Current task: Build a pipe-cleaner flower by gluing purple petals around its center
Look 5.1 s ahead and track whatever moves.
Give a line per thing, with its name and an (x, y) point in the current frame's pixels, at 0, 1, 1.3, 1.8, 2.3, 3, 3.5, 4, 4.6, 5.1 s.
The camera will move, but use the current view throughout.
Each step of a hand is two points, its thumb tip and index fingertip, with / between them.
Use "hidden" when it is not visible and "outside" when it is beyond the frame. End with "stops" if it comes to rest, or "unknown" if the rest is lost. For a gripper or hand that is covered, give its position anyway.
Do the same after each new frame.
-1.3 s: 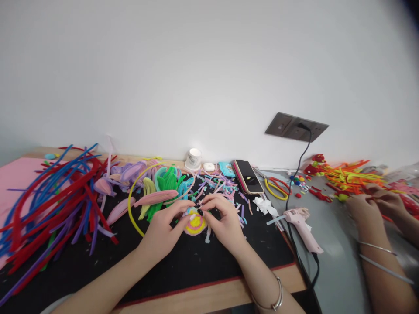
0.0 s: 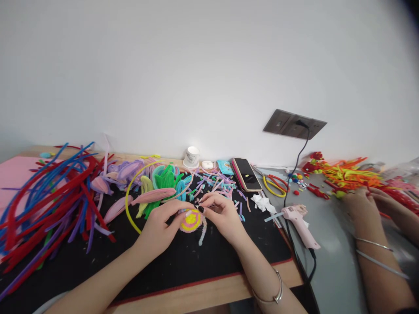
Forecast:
yellow and pink pipe-cleaner flower: (191, 220) (190, 211) (190, 213) (189, 210) (189, 213) (188, 213) (187, 212) (186, 211) stops
left hand: (185, 211)/(192, 211) (185, 206)/(185, 199) (186, 207)/(189, 202) (184, 206)/(186, 200) (186, 209)/(188, 198) (187, 208)/(190, 199) (186, 207)/(191, 199) (183, 206)/(189, 198) stops
right hand: (202, 210)/(201, 210) (202, 215)/(197, 198) (203, 215)/(197, 201) (201, 218)/(194, 198) (203, 218)/(195, 198) (209, 204)/(202, 200) (209, 206)/(200, 203) (206, 209)/(196, 207) (205, 209)/(194, 205) (198, 214)/(193, 200)

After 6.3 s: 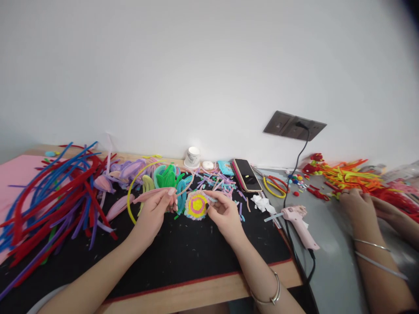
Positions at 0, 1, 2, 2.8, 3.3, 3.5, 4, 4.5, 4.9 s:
yellow and pink pipe-cleaner flower: (197, 206) (200, 205) (195, 212) (191, 213) (192, 214) (193, 216) (196, 225) (192, 215) (192, 212)
pink hot glue gun: (299, 224) (299, 224) (299, 224) (299, 224) (299, 224) (299, 224) (299, 224) (299, 223) (316, 218)
left hand: (175, 190)/(172, 206) (182, 197)/(180, 188) (192, 210)/(193, 197) (190, 210)/(194, 201) (190, 210)/(194, 202) (191, 213)/(196, 205) (194, 220)/(200, 214) (190, 212)/(192, 204) (188, 209)/(190, 202)
right hand: (206, 207)/(203, 194) (209, 205)/(207, 192) (204, 212)/(199, 198) (203, 212)/(198, 199) (207, 205)/(203, 199) (210, 202)/(209, 198) (212, 199)/(212, 195) (299, 223)/(306, 216) (306, 223)/(309, 220)

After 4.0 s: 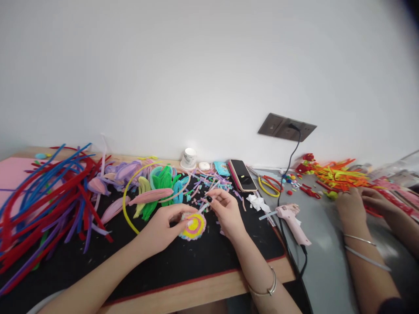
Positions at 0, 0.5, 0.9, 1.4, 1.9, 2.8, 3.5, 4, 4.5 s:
yellow and pink pipe-cleaner flower: (192, 225) (189, 216) (188, 213) (188, 212) (188, 212) (187, 212) (187, 211) stops
pink hot glue gun: (291, 222) (292, 220) (307, 215) (241, 214) (228, 212) (230, 213) (233, 215) (232, 219) (231, 221)
left hand: (191, 220)/(196, 214) (186, 212)/(189, 205) (185, 210)/(187, 202) (184, 209)/(186, 203) (185, 209)/(187, 203) (185, 209)/(187, 202) (183, 207)/(185, 201) (183, 206)/(183, 199) (182, 206)/(182, 198)
right hand: (208, 199)/(208, 195) (291, 220)/(298, 213) (298, 220)/(301, 217) (236, 216)/(233, 224) (224, 216)/(220, 226) (225, 217)/(221, 229) (228, 219)/(225, 230) (226, 222)/(225, 234) (226, 224)/(223, 236)

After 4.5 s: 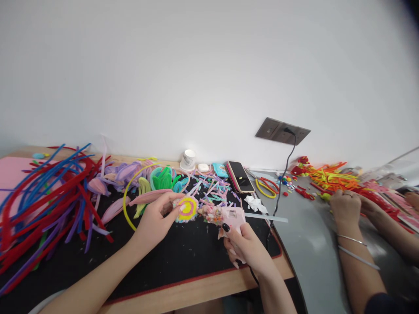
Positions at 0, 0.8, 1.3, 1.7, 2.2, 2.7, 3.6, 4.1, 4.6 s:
yellow and pink pipe-cleaner flower: (186, 208) (187, 210) (186, 207) (186, 208) (185, 206) (186, 208) (191, 216) stops
pink hot glue gun: (230, 220) (233, 216) (231, 220) (232, 218) (229, 222) (232, 218) (231, 214) (249, 211) (302, 216)
left hand: (183, 206)/(183, 198) (184, 207)/(184, 199) (183, 204)/(182, 196) (184, 204)/(183, 197) (184, 202)/(181, 195) (185, 205)/(183, 197) (186, 212)/(191, 206) (186, 211)/(188, 205) (185, 210)/(186, 202)
right hand: (226, 224)/(222, 236) (227, 220)/(226, 231) (225, 225)/(224, 237) (226, 223)/(224, 234) (223, 226)/(222, 241) (226, 221)/(225, 233) (224, 219)/(222, 231) (243, 213)/(235, 219) (293, 221)/(295, 222)

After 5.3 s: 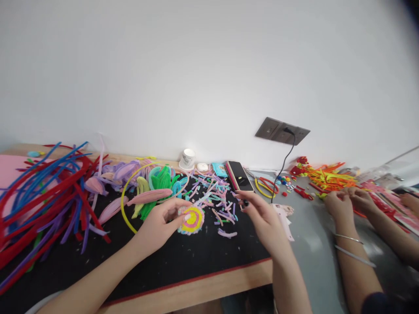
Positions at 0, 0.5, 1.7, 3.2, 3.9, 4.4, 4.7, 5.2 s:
right hand: (247, 203)/(239, 193) (209, 197)/(211, 202) (207, 205)/(204, 205) (206, 209)/(202, 209) (205, 207)/(204, 209) (206, 209)/(202, 209) (204, 211)/(203, 210) (204, 213)/(204, 211)

